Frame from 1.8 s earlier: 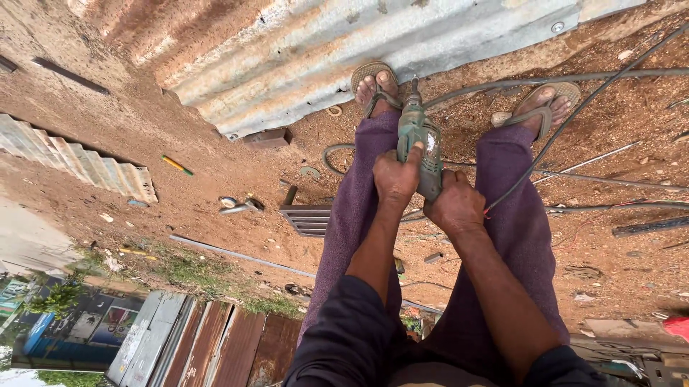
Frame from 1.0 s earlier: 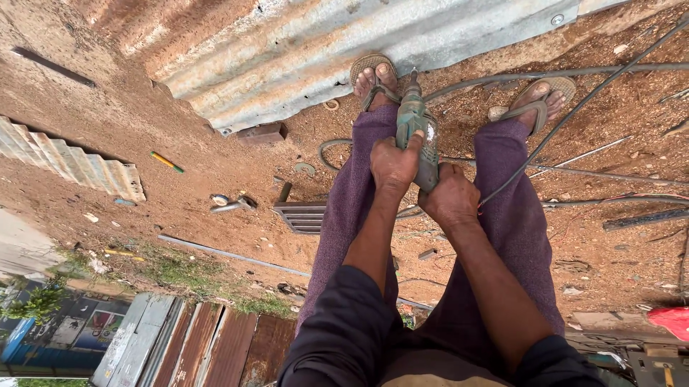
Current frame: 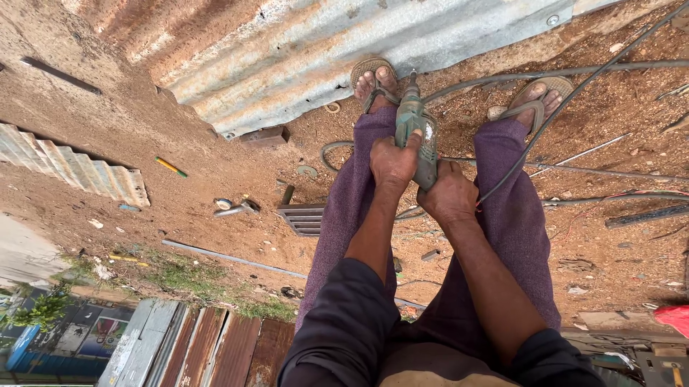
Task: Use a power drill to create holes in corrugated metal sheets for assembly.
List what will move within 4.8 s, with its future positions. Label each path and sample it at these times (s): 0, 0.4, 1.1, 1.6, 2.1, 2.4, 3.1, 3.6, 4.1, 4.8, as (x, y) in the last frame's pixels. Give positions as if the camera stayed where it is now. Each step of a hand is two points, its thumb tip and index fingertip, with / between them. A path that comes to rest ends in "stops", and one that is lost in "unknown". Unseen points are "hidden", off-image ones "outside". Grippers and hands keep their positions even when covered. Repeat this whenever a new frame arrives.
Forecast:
green corded power drill: (417, 133) (416, 136) (415, 135) (420, 133) (418, 154) (435, 147) (445, 146) (448, 141) (491, 179) (519, 100)
left hand: (418, 135)/(399, 146) (418, 136)/(401, 149) (416, 136)/(401, 150) (420, 135)/(403, 149) (386, 116)/(392, 128) (398, 113)/(401, 128) (410, 144)/(408, 155) (403, 127)/(402, 143) (424, 156)/(428, 160) (481, 201)/(477, 215)
right hand: (424, 196)/(443, 168) (422, 193)/(442, 168) (423, 196)/(442, 166) (422, 190)/(442, 166) (460, 171)/(460, 157) (460, 182)/(461, 159) (453, 180)/(461, 160) (465, 179)/(467, 157) (492, 222)/(519, 194) (587, 160)/(615, 134)

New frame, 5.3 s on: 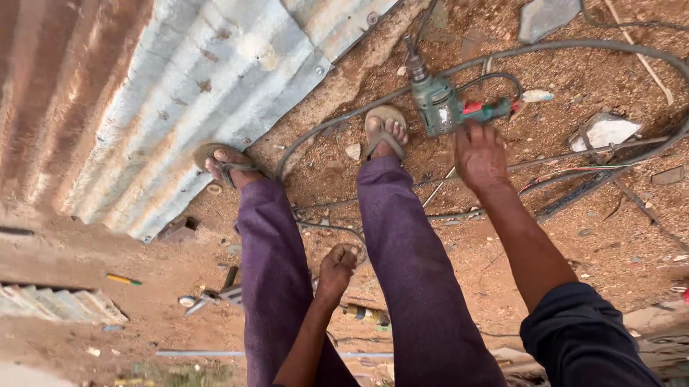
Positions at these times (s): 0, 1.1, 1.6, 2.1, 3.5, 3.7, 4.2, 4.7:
steel hammer with metal handle: (200, 303) (200, 303) (200, 303) (157, 323) (315, 108) (338, 131) (337, 114) (339, 115)
left hand: (356, 252)/(358, 260) (226, 255)/(237, 262) (160, 312)/(142, 318) (161, 320)/(148, 323) (179, 107)/(192, 115) (193, 109)/(194, 104) (189, 101)/(204, 110) (208, 111)/(204, 101)

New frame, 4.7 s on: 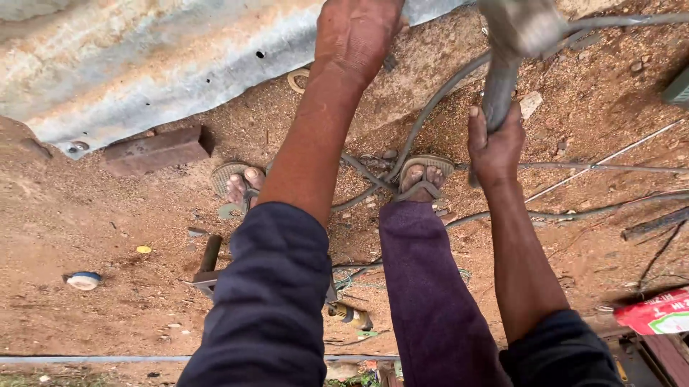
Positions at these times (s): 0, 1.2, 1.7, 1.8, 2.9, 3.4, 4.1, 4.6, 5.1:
green corded power drill: (678, 86) (678, 86) (678, 86) (678, 86) (678, 86) (653, 99) (485, 188) (408, 186) (406, 187)
steel hammer with metal handle: (503, 75) outside outside outside (426, 220) stops
left hand: (386, 14)/outside outside outside outside outside unknown
right hand: (486, 119)/(501, 127) outside outside outside outside unknown

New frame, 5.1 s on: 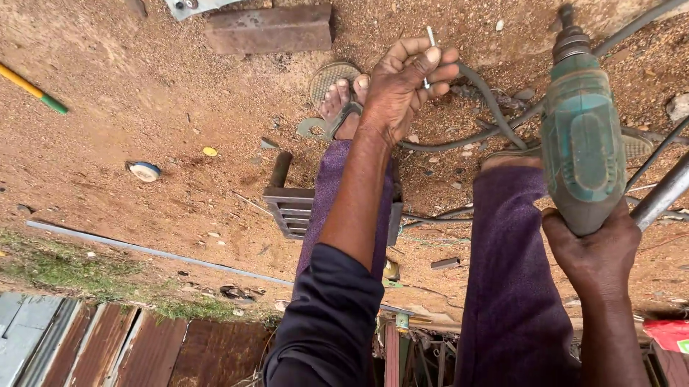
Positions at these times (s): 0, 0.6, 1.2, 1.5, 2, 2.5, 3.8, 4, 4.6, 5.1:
green corded power drill: (581, 140) (517, 206) (494, 195) (500, 169) (537, 132) (557, 128) (659, 208) (665, 182) outside (669, 147)
small silver screw: (431, 37) (436, 42) (465, 28) hidden hidden hidden hidden hidden outside outside
left hand: (431, 52)/(434, 44) (428, 45)/(453, 43) (450, 26)/(475, 26) outside outside outside (421, 176)/(453, 196) outside outside outside
right hand: (550, 213)/(584, 194) (513, 279)/(537, 248) (491, 260)/(534, 222) (484, 248)/(526, 222) (511, 211)/(568, 174) (526, 213)/(581, 179) (580, 269)/(595, 248) (585, 261)/(599, 243) (599, 240)/(631, 225) (571, 268)/(609, 231)

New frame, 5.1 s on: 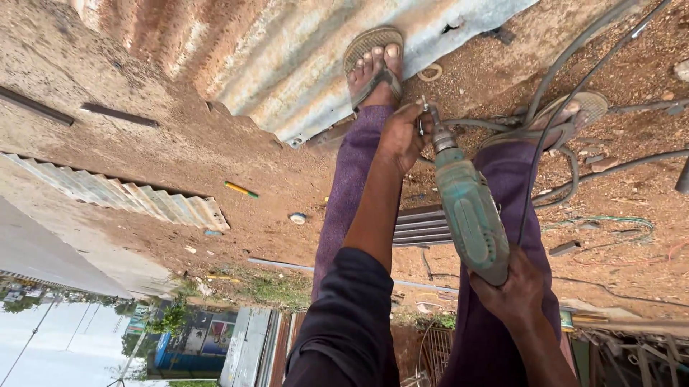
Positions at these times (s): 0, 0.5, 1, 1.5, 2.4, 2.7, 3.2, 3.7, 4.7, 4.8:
green corded power drill: (469, 210) (455, 200) (440, 171) (441, 167) (444, 160) (455, 153) (462, 147) (457, 134) stops
small silver screw: (424, 103) (419, 90) (423, 60) (422, 59) (422, 50) (441, 37) (440, 38) (462, 34) stops
left hand: (421, 100)/(434, 102) (418, 92)/(432, 94) (420, 62)/(433, 66) (419, 59)/(434, 65) (420, 52)/(435, 59) (435, 43)/(450, 50) (434, 43)/(447, 51) (462, 130)/(434, 142) (466, 136)/(434, 148) (463, 138)/(433, 147)
right hand: (470, 265)/(487, 243) (461, 253)/(485, 220) (450, 229)/(478, 190) (451, 226)/(479, 187) (452, 220)/(478, 186) (456, 218)/(483, 187) (455, 211)/(486, 191) (455, 201)/(483, 175) (454, 203)/(485, 170) (455, 205)/(486, 168)

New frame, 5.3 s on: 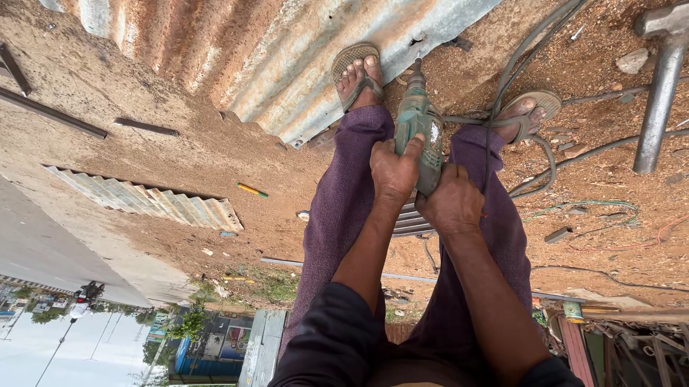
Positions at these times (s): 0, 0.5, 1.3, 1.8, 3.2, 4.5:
left hand: (420, 139)/(405, 148) (423, 138)/(406, 148) (421, 137)/(405, 146) (421, 138)/(404, 145) (422, 138)/(404, 147) (406, 130)/(409, 142)
right hand: (424, 198)/(450, 168) (422, 198)/(448, 174) (425, 194)/(450, 168) (423, 196)/(448, 162) (424, 193)/(449, 164) (434, 175)/(453, 150)

